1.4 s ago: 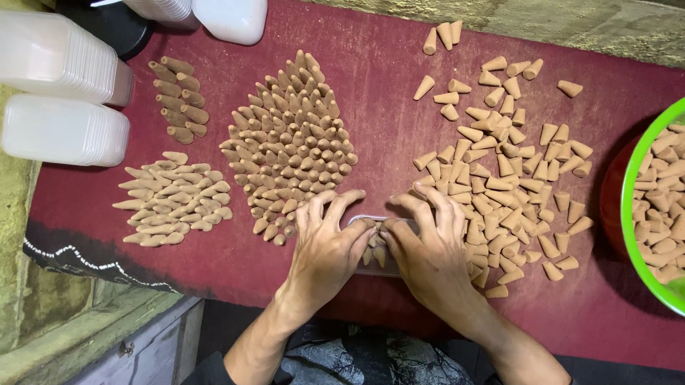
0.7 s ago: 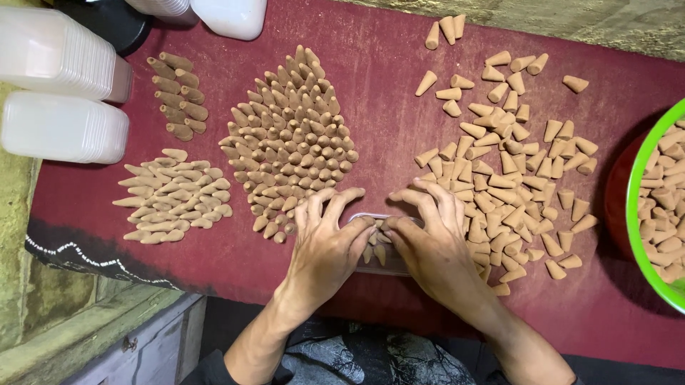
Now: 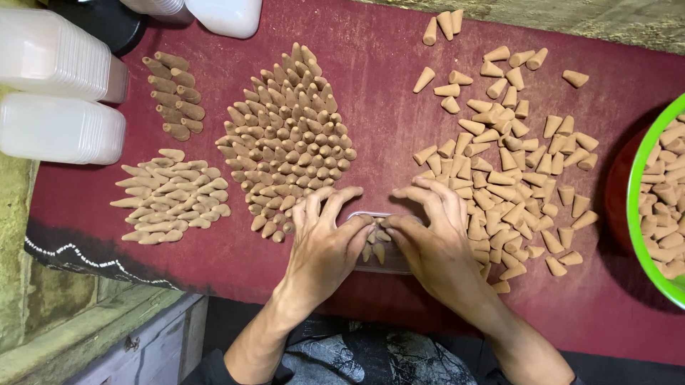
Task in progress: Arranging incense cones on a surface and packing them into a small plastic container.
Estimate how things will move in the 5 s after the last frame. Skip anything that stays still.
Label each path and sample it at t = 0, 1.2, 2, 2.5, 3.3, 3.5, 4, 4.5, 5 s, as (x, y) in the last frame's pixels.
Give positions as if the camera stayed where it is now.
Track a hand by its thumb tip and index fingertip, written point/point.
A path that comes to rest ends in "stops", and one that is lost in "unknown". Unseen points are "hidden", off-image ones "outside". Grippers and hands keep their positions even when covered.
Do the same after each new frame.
left hand: (370, 226)/(370, 223) (356, 255)/(353, 249) (368, 276)/(363, 252) (369, 275)/(359, 252) (364, 275)/(355, 243) (364, 274)/(356, 244) (357, 276)/(345, 244) (361, 272)/(348, 248) (368, 276)/(356, 247)
right hand: (388, 226)/(385, 225) (393, 249)/(389, 241) (381, 267)/(378, 253) (379, 265)/(371, 257) (359, 264)/(356, 251) (358, 265)/(359, 254) (369, 254)/(363, 238) (387, 251)/(384, 238) (399, 238)/(403, 225)

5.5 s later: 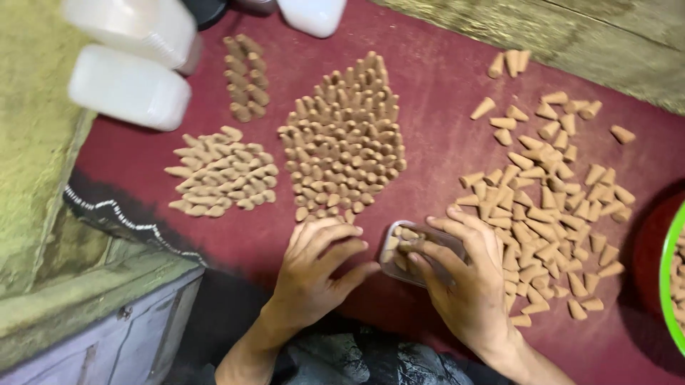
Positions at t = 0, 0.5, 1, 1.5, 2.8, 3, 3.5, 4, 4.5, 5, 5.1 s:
small tan incense cone: hidden hidden (258, 189) (297, 211) (435, 267) (435, 266) (435, 263) (427, 261) hidden hidden hidden
left hand: (378, 264)/(365, 248) (235, 210)/(226, 206) (224, 201)/(222, 202) (263, 232)/(258, 227) (443, 286)/(441, 279) (452, 287)/(446, 281) (451, 280)/(451, 271) (441, 278)/(441, 269) (431, 271)/(433, 265) (266, 218)/(255, 211) (254, 214)/(240, 203)
right hand: (415, 253)/(415, 243) (280, 217)/(272, 201) (267, 194)/(266, 194) (314, 223)/(312, 205) (448, 267)/(448, 259) (459, 268)/(459, 256) (469, 269)/(472, 261) (467, 270)/(468, 259) (463, 272)/(462, 255) (325, 239)/(324, 225) (299, 222)/(297, 220)

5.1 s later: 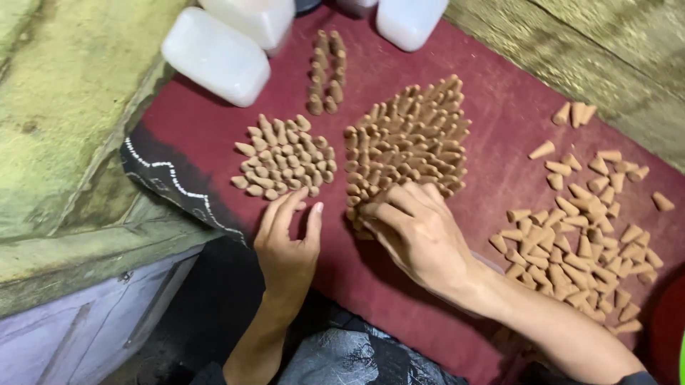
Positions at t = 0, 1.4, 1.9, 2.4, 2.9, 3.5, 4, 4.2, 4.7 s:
small tan incense cone: hidden (392, 216) (516, 259) (510, 297) hidden hidden hidden hidden hidden
left hand: (318, 203)/(309, 189) (392, 227)/(391, 222) (520, 268)/(522, 266) (525, 313)/(521, 284) (503, 309)/(509, 278) (494, 306)/(502, 275) (487, 301)/(496, 276) (485, 302)/(494, 276) (475, 291)/(475, 267)
right hand: (368, 220)/(366, 217) (402, 232)/(397, 227) (514, 273)/(507, 267) (531, 293)/(525, 283) (522, 286)/(515, 278) (505, 283)/(509, 283) (501, 282)/(505, 279) (506, 283)/(510, 276) (496, 283)/(500, 273)

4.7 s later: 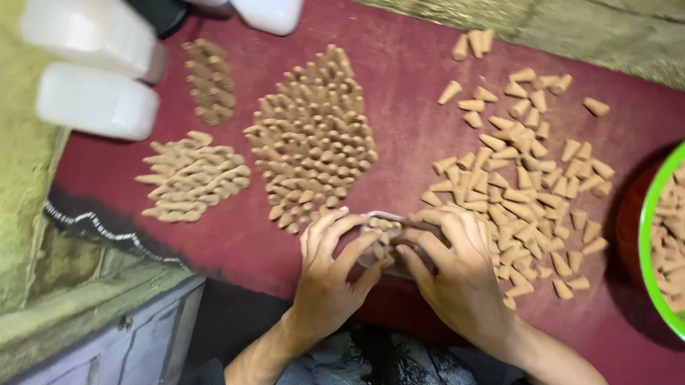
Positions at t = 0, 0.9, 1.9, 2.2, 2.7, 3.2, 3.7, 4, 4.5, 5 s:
small tan incense cone: hidden (169, 210) (216, 233) (325, 242) (437, 252) (426, 244) hidden hidden hidden hidden
left hand: (385, 259)/(378, 234) (163, 220)/(149, 217) (223, 239)/(224, 239) (323, 246)/(323, 243) (437, 264)/(435, 247) (428, 276)/(426, 252) (426, 276)/(425, 244) (426, 274)/(424, 243) (426, 275)/(420, 246) (425, 273)/(417, 246)
right hand: (401, 245)/(402, 234) (187, 209)/(187, 207) (216, 250)/(221, 235) (331, 255)/(328, 248) (441, 261)/(443, 256) (435, 257)/(435, 250) (431, 257)/(427, 245) (430, 259)/(423, 241) (430, 262)/(421, 244) (425, 253)/(418, 245)

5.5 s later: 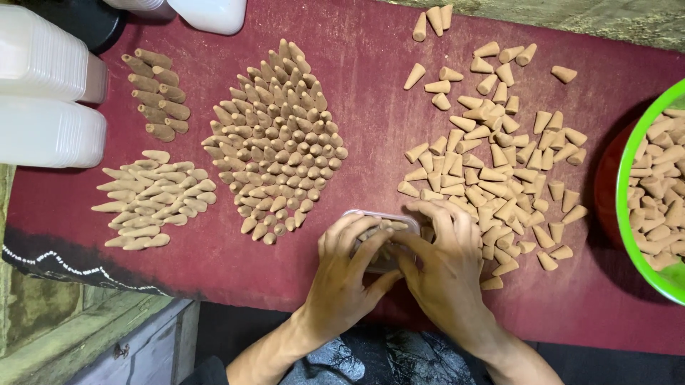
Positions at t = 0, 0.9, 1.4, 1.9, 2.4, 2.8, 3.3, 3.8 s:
small tan incense cone: hidden hidden hidden (125, 247) (160, 269) (313, 261) (426, 262) (412, 260)
left hand: (402, 270)/(390, 230) (313, 277)/(291, 261) (127, 255)/(112, 255) (127, 256)/(116, 253) (185, 274)/(176, 282) (317, 276)/(318, 274) (423, 268)/(422, 261) (415, 278)/(410, 258)
right hand: (392, 245)/(391, 231) (338, 256)/(342, 238) (169, 250)/(158, 233) (143, 248)/(147, 248) (166, 294)/(168, 276) (332, 283)/(326, 270) (426, 271)/(430, 265) (421, 270)/(416, 260)

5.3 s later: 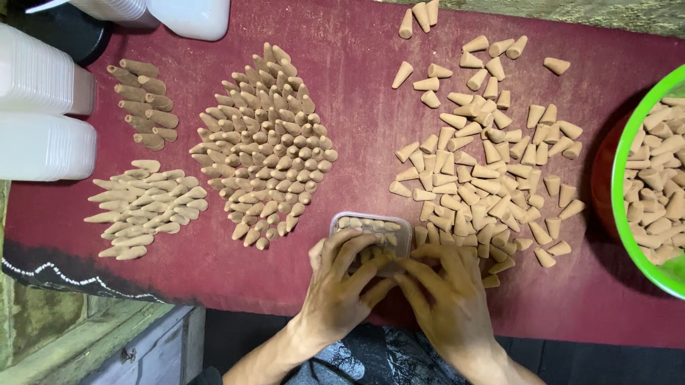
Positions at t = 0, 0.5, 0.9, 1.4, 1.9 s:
right hand: (396, 276)/(401, 257) (397, 265)/(398, 257) (395, 264)/(399, 255) (392, 263)/(397, 254) (403, 265)/(414, 242)

